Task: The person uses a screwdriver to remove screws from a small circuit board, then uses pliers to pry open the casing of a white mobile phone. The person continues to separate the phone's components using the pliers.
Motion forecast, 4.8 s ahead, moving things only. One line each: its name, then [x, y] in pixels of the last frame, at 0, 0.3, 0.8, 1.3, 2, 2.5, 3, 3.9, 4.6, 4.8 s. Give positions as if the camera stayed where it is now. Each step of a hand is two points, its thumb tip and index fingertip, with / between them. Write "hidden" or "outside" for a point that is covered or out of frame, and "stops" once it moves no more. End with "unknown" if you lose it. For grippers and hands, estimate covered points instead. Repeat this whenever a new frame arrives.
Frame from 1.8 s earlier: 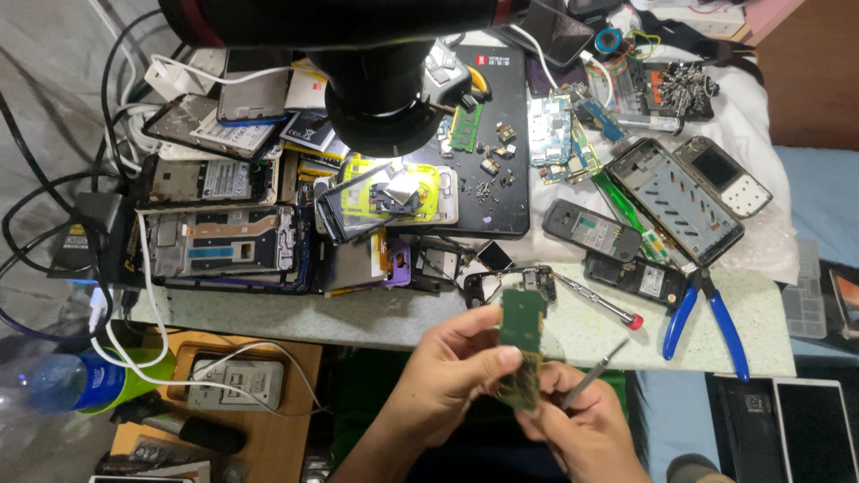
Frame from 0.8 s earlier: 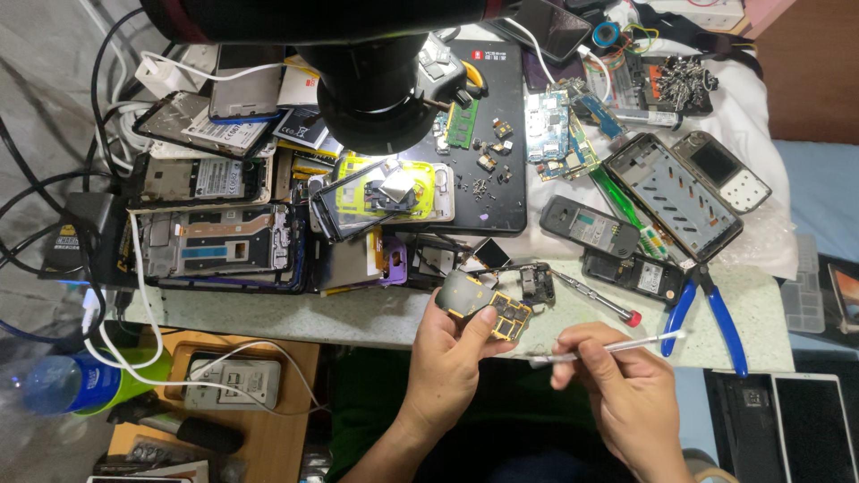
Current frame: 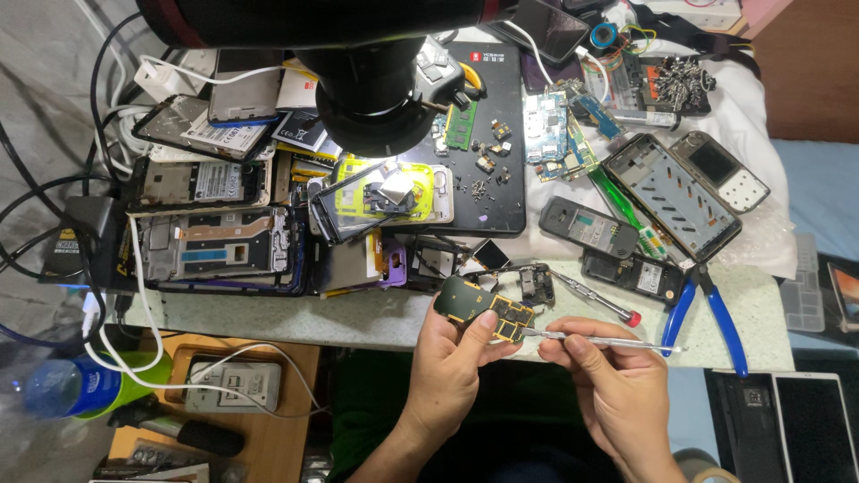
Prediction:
small green circuit board: [483, 310] [485, 309] [487, 311] [491, 312] [489, 326] [488, 331] [468, 346] [477, 321] [514, 309] [521, 308]
thin metal pry tool: [601, 341] [599, 342] [594, 350] [591, 336] [598, 342] [593, 345] [581, 349] [521, 260] [579, 323] [569, 325]
left hand: [488, 313]/[486, 291] [489, 314]/[485, 291] [491, 315]/[488, 291] [495, 314]/[493, 290] [490, 330]/[496, 313] [481, 335]/[483, 323] [462, 349]/[465, 332] [457, 325]/[475, 328] [491, 310]/[512, 306] [508, 316]/[508, 300]
right hand: [577, 340]/[566, 325] [575, 341]/[565, 326] [575, 346]/[565, 329] [573, 336]/[555, 334] [548, 345]/[542, 328] [544, 333]/[537, 323] [527, 350]/[524, 342] [495, 265]/[496, 249] [543, 336]/[539, 314] [536, 351]/[533, 322]

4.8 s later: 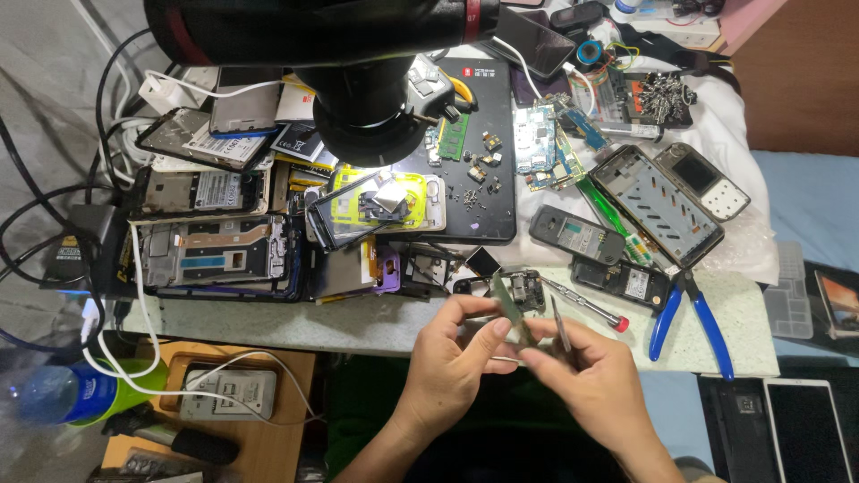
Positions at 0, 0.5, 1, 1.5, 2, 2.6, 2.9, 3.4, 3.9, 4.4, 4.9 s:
small green circuit board: [515, 315] [519, 322] [520, 329] [506, 322] [570, 162] [547, 160] stops
thin metal pry tool: [562, 331] [577, 326] [582, 329] [578, 328] [637, 185] [647, 172] [611, 234] [556, 329] [556, 331] [595, 321] [595, 305]
left hand: [502, 322]/[503, 307] [505, 327]/[501, 306] [513, 334]/[508, 318] [496, 326]/[487, 302] [513, 341]/[496, 306] [517, 345]/[504, 318] [517, 341]/[511, 339] [428, 385]/[404, 405] [417, 400]/[398, 410] [424, 399]/[408, 399] [533, 358]/[526, 351]
right hand: [531, 357]/[528, 329] [544, 345]/[536, 334] [543, 345]/[537, 340] [547, 349]/[544, 327] [587, 190]/[596, 187] [602, 161]/[611, 180] [616, 299]/[607, 285] [565, 330]/[554, 309] [561, 345]/[557, 328] [591, 321]/[600, 314] [603, 291]/[619, 270]

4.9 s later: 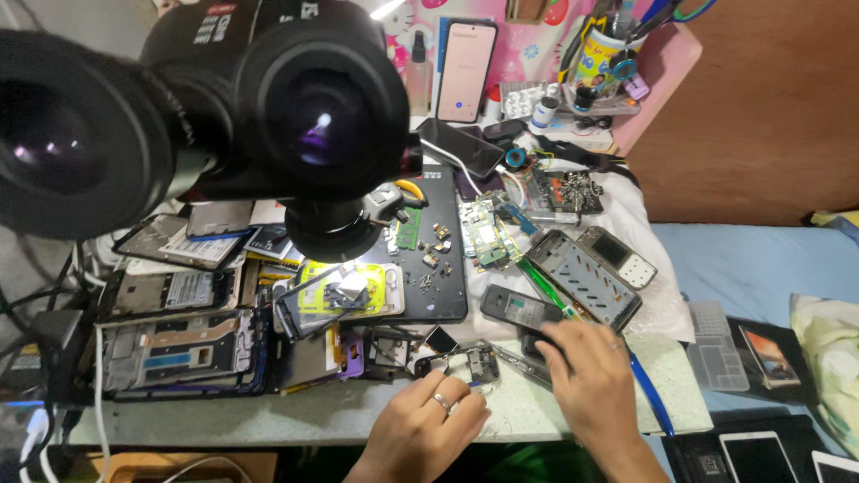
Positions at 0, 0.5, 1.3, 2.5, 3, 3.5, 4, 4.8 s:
small white-faced mobile phone: [522, 310] [527, 308] [503, 365] [467, 369] [460, 362] [468, 366] [460, 360] [463, 359]
blue-handled pliers: [640, 378] [640, 378] [640, 378] [622, 368] [651, 374] [538, 426] [521, 418] [521, 417]
left hand: [480, 419]/[472, 412] [473, 404]/[464, 400] [482, 394]/[476, 360] [466, 385]/[462, 344] [463, 384]/[460, 339] [479, 409]/[459, 338] [470, 398]/[451, 331] [471, 396]/[456, 329]
right hand: [538, 349]/[548, 329] [528, 329]/[545, 291] [535, 364]/[504, 362] [596, 391]/[642, 362] [647, 401]/[659, 374] [540, 459]/[544, 430] [533, 448]/[535, 398] [537, 448]/[535, 396]

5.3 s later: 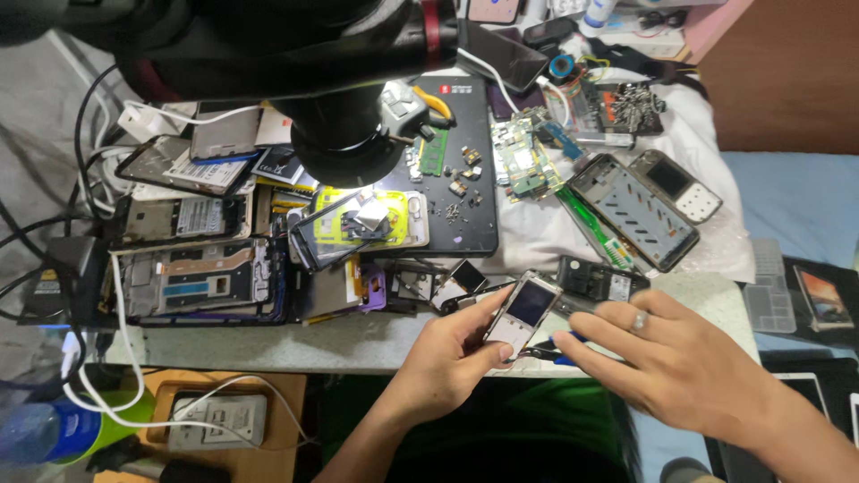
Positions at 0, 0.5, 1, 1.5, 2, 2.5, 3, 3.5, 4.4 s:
small white-faced mobile phone: [521, 317] [494, 297] [492, 295] [496, 297] [501, 306] [489, 305] [488, 304] [509, 310] [483, 303]
blue-handled pliers: [561, 354] [558, 359] [556, 358] [555, 360] [567, 332] [558, 359] stops
left hand: [511, 350]/[516, 287] [498, 331]/[490, 282] [498, 329]/[488, 281] [499, 334]/[491, 281] [499, 340]/[497, 291] [496, 335]/[483, 301] [496, 334]/[485, 300] [501, 338]/[503, 292] [490, 328]/[479, 303]
right hand: [606, 373]/[567, 331] [563, 385]/[576, 334] [558, 387]/[567, 339] [561, 385]/[566, 341] [588, 353]/[563, 314] [561, 387]/[577, 339] [559, 383]/[571, 340] [572, 383]/[565, 338] [558, 382]/[573, 337]

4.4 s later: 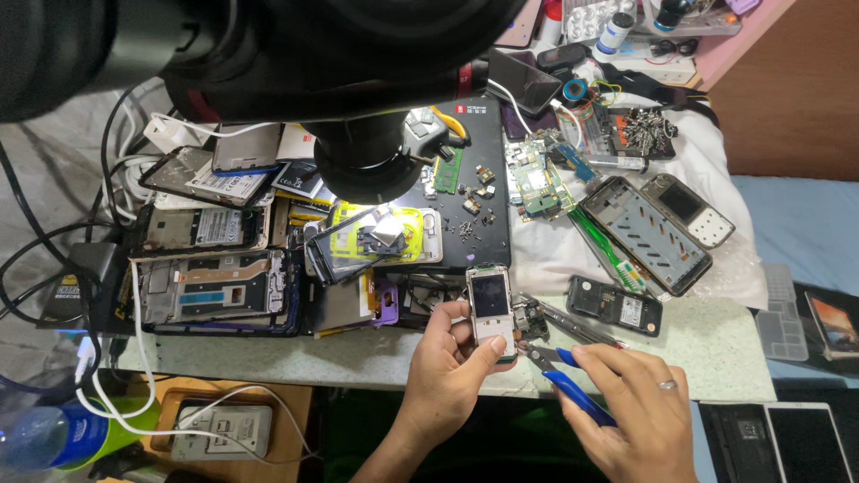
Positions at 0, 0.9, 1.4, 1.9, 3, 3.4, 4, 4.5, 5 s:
small white-faced mobile phone: [491, 314] [516, 318] [484, 311] [487, 316] [504, 312] [531, 325] [510, 370] [479, 334] [502, 333]
blue-handled pliers: [562, 372] [560, 370] [568, 361] [559, 368] [562, 372] [568, 368] [551, 373] [570, 363] [541, 383]
left hand: [498, 339]/[487, 313] [506, 342]/[508, 305] [490, 333]/[485, 310] [494, 335]/[488, 313] [497, 337]/[502, 305] [515, 351]/[523, 309] [527, 380]/[514, 308] [471, 341]/[471, 322] [491, 341]/[504, 305]
right hand: [566, 395]/[582, 351] [581, 392]/[572, 345] [575, 387]/[583, 336] [563, 392]/[575, 342] [567, 391]/[574, 353] [583, 386]/[576, 346] [552, 391]/[557, 346] [570, 379]/[582, 341] [539, 405]/[548, 362]

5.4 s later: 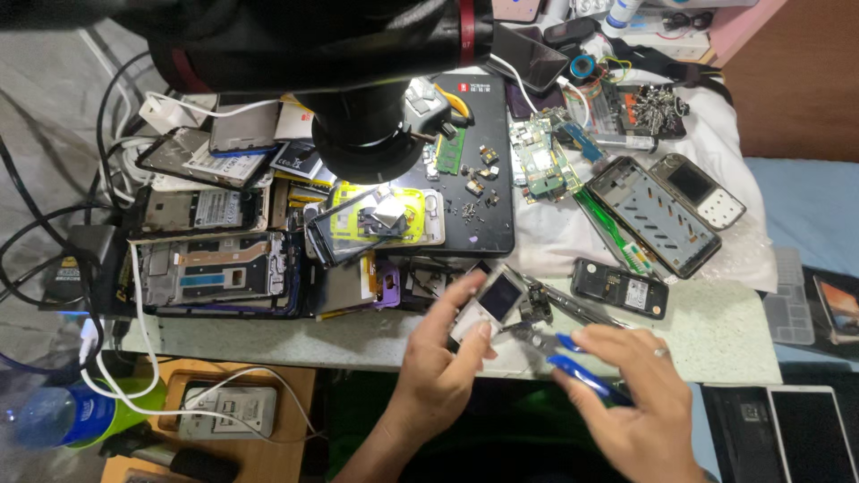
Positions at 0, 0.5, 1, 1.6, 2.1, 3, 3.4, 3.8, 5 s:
small white-faced mobile phone: [490, 307] [452, 302] [458, 306] [476, 310] [528, 315] [539, 308] [518, 327] [507, 329] [511, 332]
blue-handled pliers: [569, 357] [581, 324] [602, 357] [601, 354] [599, 361] [609, 358] [593, 365] [576, 366] [576, 368]
left hand: [481, 328]/[478, 276] [469, 329]/[447, 263] [477, 333]/[456, 268] [492, 335]/[474, 276] [550, 348]/[517, 284] [549, 336]/[536, 282] [521, 346]/[517, 296] [506, 345]/[509, 300] [509, 349]/[513, 303]
right hand: [566, 376]/[586, 339] [577, 342]/[596, 310] [600, 382]/[613, 337] [601, 379]/[618, 332] [598, 388]/[620, 341] [603, 384]/[628, 340] [587, 387]/[612, 340] [575, 390]/[598, 340] [576, 384]/[590, 346]

